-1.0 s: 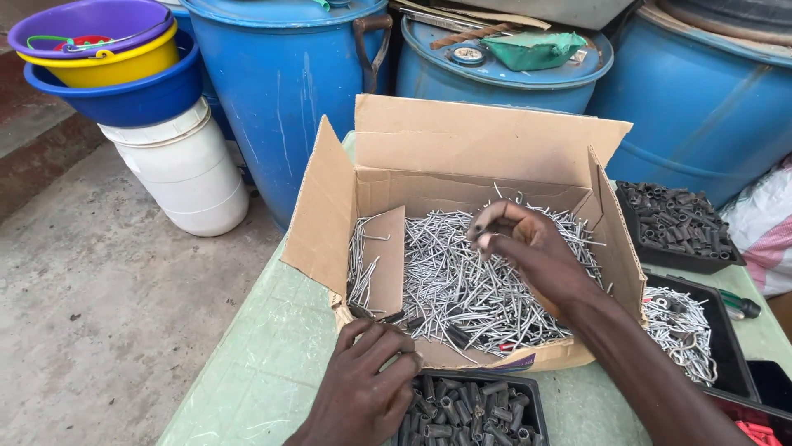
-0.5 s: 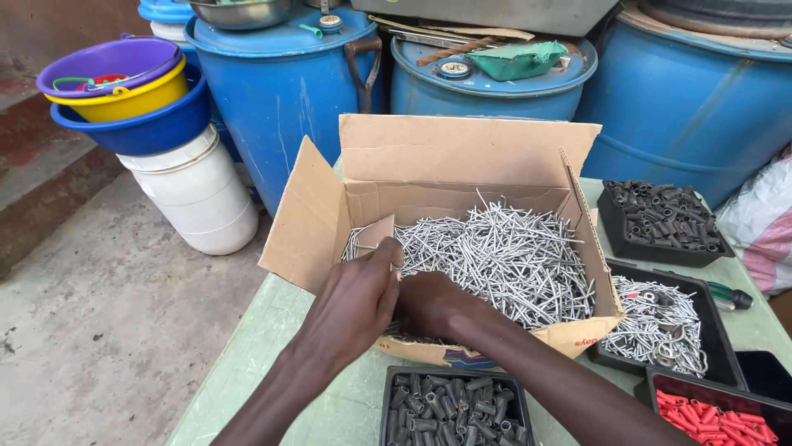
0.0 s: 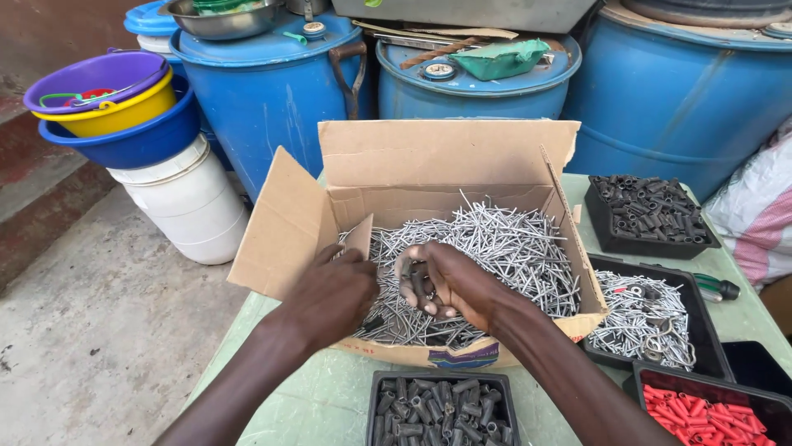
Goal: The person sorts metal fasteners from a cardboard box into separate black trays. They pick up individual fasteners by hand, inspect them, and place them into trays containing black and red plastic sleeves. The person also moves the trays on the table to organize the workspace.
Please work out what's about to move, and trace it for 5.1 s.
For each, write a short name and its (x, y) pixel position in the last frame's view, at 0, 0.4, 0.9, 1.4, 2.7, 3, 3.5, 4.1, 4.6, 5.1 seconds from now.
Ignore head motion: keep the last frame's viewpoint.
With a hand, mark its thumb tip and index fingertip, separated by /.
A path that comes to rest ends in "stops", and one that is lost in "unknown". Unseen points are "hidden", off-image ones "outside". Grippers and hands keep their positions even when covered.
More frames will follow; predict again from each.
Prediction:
left hand: (367, 301)/(368, 307) (355, 291)/(354, 304) (343, 290)/(345, 304) (328, 297)/(353, 295) (336, 294)/(352, 303) stops
right hand: (410, 252)/(393, 270) (380, 299)/(360, 299) (364, 325)/(379, 311) (382, 264)/(400, 278) (355, 281)/(357, 271) (361, 253)/(365, 249) (378, 227)/(374, 227) (377, 207)/(372, 211) (369, 234)/(369, 248) (375, 242)/(383, 248)

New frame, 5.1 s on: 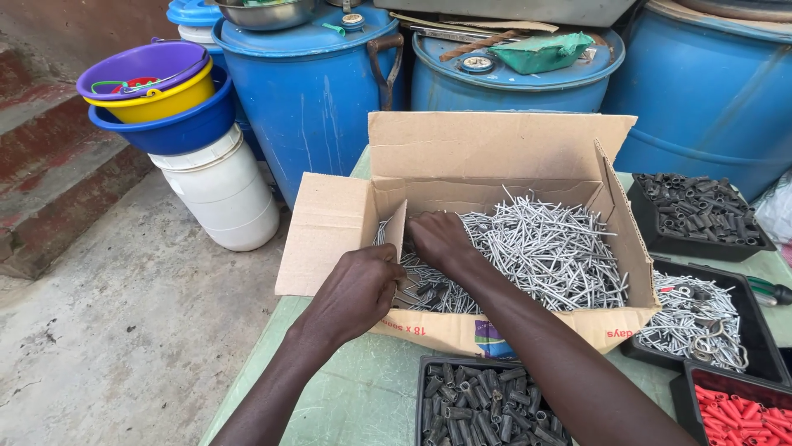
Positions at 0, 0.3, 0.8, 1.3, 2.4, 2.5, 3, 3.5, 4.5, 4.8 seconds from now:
right hand: (414, 233)/(421, 239) (417, 234)/(420, 241) (441, 189)/(438, 189) (416, 210)/(425, 233) (415, 234)/(409, 233) (416, 228)/(411, 230) (443, 190)/(433, 199) (406, 260)/(415, 263) (410, 250)/(420, 261) (412, 251)/(409, 266)

